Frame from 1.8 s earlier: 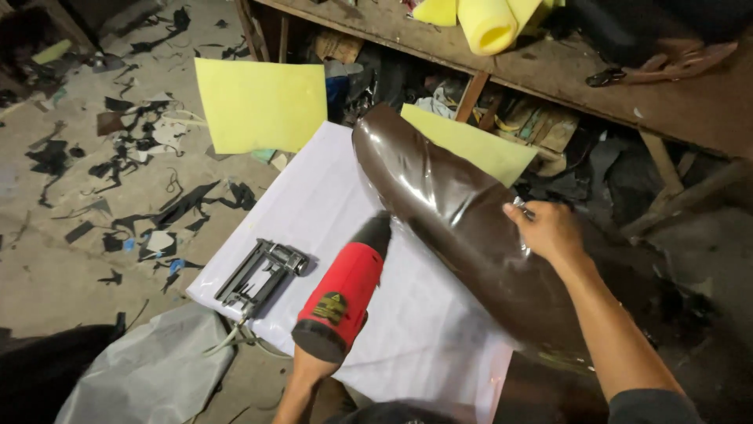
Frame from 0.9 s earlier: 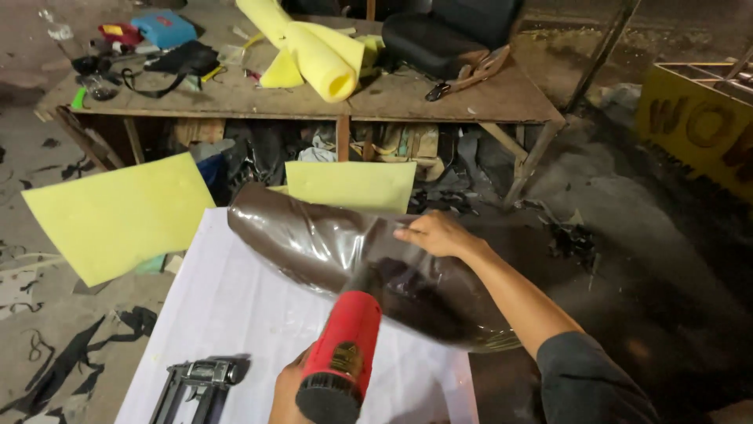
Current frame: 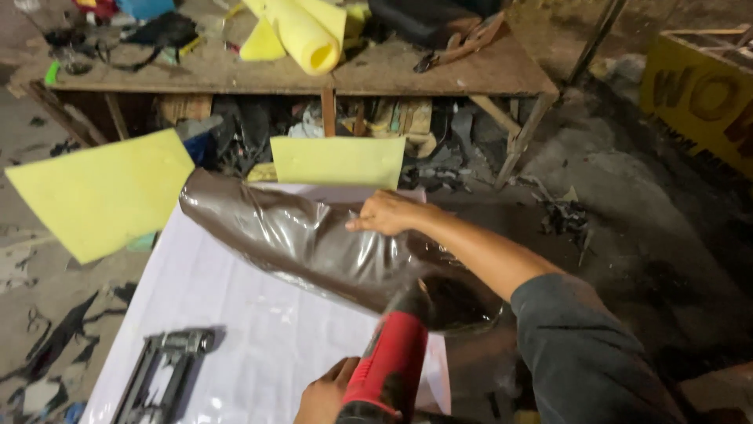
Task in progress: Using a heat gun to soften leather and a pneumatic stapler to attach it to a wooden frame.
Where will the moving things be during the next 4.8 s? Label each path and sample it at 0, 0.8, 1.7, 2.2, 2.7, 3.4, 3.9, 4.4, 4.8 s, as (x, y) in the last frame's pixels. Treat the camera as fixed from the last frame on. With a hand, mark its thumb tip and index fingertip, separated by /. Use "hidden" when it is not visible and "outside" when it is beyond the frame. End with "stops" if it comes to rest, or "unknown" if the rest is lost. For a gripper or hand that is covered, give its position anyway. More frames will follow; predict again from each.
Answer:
red heat gun: (392, 359) (424, 384) (403, 354) (401, 379) (404, 394) (302, 343) (306, 346) (310, 349) (357, 353)
brown leather-covered wooden frame: (341, 253) (337, 261) (331, 252) (332, 248) (335, 237) (350, 226) (328, 250) (321, 249) (329, 246)
left hand: (366, 384)/(363, 372) (404, 420)/(395, 416) (387, 393)/(372, 386) (376, 407)/(371, 396) outside/(377, 411) (316, 423)/(307, 413) unknown
right hand: (349, 227)/(380, 227) (339, 245)/(373, 237) (341, 239)/(377, 231) (345, 230)/(379, 229) (355, 208)/(385, 221) (369, 193)/(383, 181) (345, 228)/(367, 236) (343, 232)/(350, 235) (341, 222)/(354, 232)

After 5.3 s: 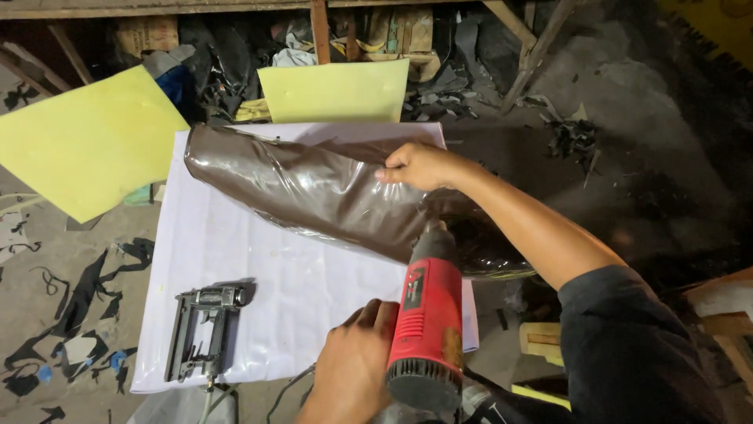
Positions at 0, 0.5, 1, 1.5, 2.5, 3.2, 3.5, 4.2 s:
red heat gun: (427, 314) (404, 322) (325, 314) (269, 290) (241, 279) (180, 253) (174, 264) (210, 239)
brown leather-covered wooden frame: (359, 200) (359, 207) (366, 210) (351, 214) stops
left hand: (400, 356)/(397, 330) (374, 365)/(375, 338) (298, 351)/(299, 337) (247, 335)/(250, 318) (221, 321)/(223, 309) (172, 305)/(168, 298) (171, 303)/(159, 303) (199, 289)/(184, 289)
right hand: (375, 176)/(406, 179) (377, 180)/(391, 189) (384, 182)/(393, 191) (365, 192)/(391, 201) (370, 203)/(408, 198) (374, 198)/(410, 194) (374, 199)/(411, 193) (382, 200)/(415, 191)

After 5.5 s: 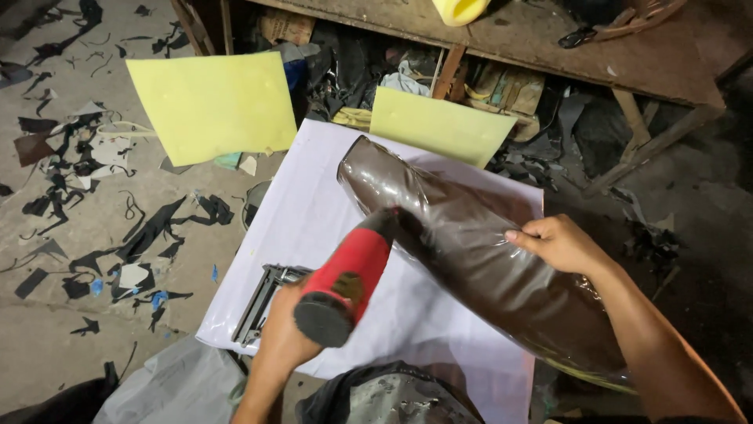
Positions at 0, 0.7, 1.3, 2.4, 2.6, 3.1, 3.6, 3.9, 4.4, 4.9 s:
red heat gun: (349, 273) (346, 280) (339, 289) (326, 197) (333, 175) (340, 161) (341, 189) (350, 172) (381, 204) (471, 266)
brown leather-covered wooden frame: (482, 259) (490, 251) (488, 244) (520, 197) (522, 194) (524, 189) (525, 191) (517, 188) stops
left hand: (329, 313)/(326, 311) (335, 312)/(328, 308) (335, 322)/(329, 329) (342, 223)/(341, 222) (348, 205)/(344, 205) (350, 192)/(342, 197) (352, 215)/(346, 220) (362, 205)/(353, 204) (377, 233)/(374, 223) (458, 303)/(455, 284)
right hand: (507, 236)/(546, 248) (517, 228)/(540, 244) (518, 218)/(537, 235) (579, 139)/(594, 159) (578, 137)/(592, 158) (572, 139)/(595, 150) (575, 137)/(596, 148) (577, 138)/(609, 168) (564, 159)/(591, 170) (581, 178)/(603, 164)

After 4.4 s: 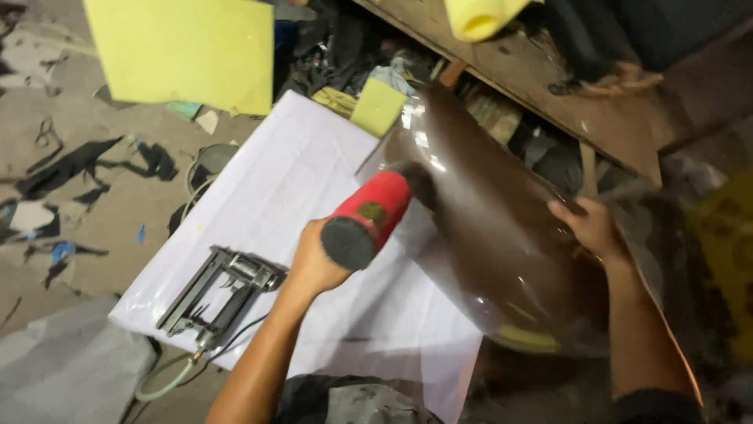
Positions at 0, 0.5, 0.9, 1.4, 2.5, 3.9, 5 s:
red heat gun: (374, 212) (454, 298) (545, 407) outside outside (458, 398) (333, 147)
left hand: (364, 243)/(362, 231) (434, 335)/(435, 313) (507, 415)/(520, 404) outside outside outside/(446, 410) (334, 191)/(324, 187)
right hand: (552, 205)/(572, 221) (567, 229)/(584, 218) (621, 280)/(609, 273) (648, 300)/(620, 288) (615, 334)/(588, 356) (581, 346)/(536, 331) (431, 153)/(455, 119)

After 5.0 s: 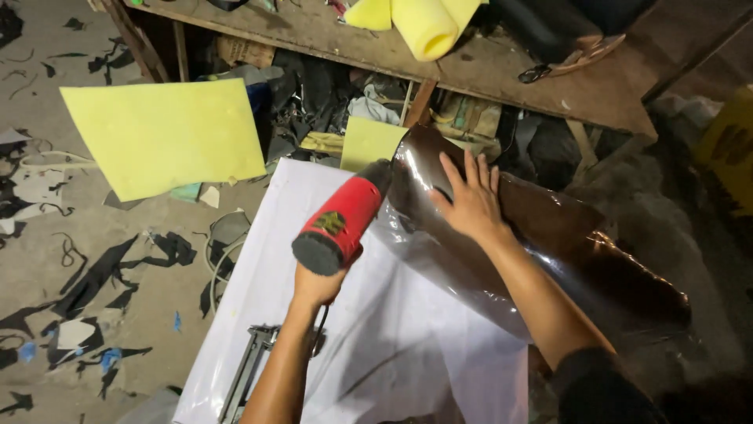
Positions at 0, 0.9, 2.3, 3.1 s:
red heat gun: (342, 218) (422, 250) (469, 260) (520, 339)
brown leather-covered wooden frame: (529, 241) (512, 247) (532, 300) (507, 297)
left hand: (355, 259)/(344, 255) (408, 289)/(409, 267) (473, 298)/(437, 259) (492, 390)/(477, 357)
right hand: (432, 194)/(446, 157) (532, 204)/(548, 196) (526, 240)/(517, 244) (504, 248)/(498, 259)

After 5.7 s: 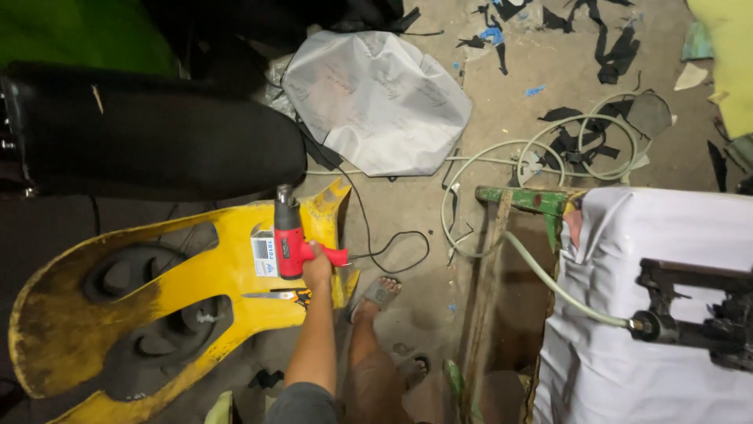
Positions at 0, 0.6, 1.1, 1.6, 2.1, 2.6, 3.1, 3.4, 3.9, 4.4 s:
red heat gun: (291, 241) hidden hidden hidden hidden hidden hidden hidden hidden outside
left hand: (312, 240)/(318, 260) (461, 265)/(448, 248) outside outside outside outside outside outside outside outside
right hand: (721, 215)/(713, 194) outside outside outside outside outside outside outside outside outside

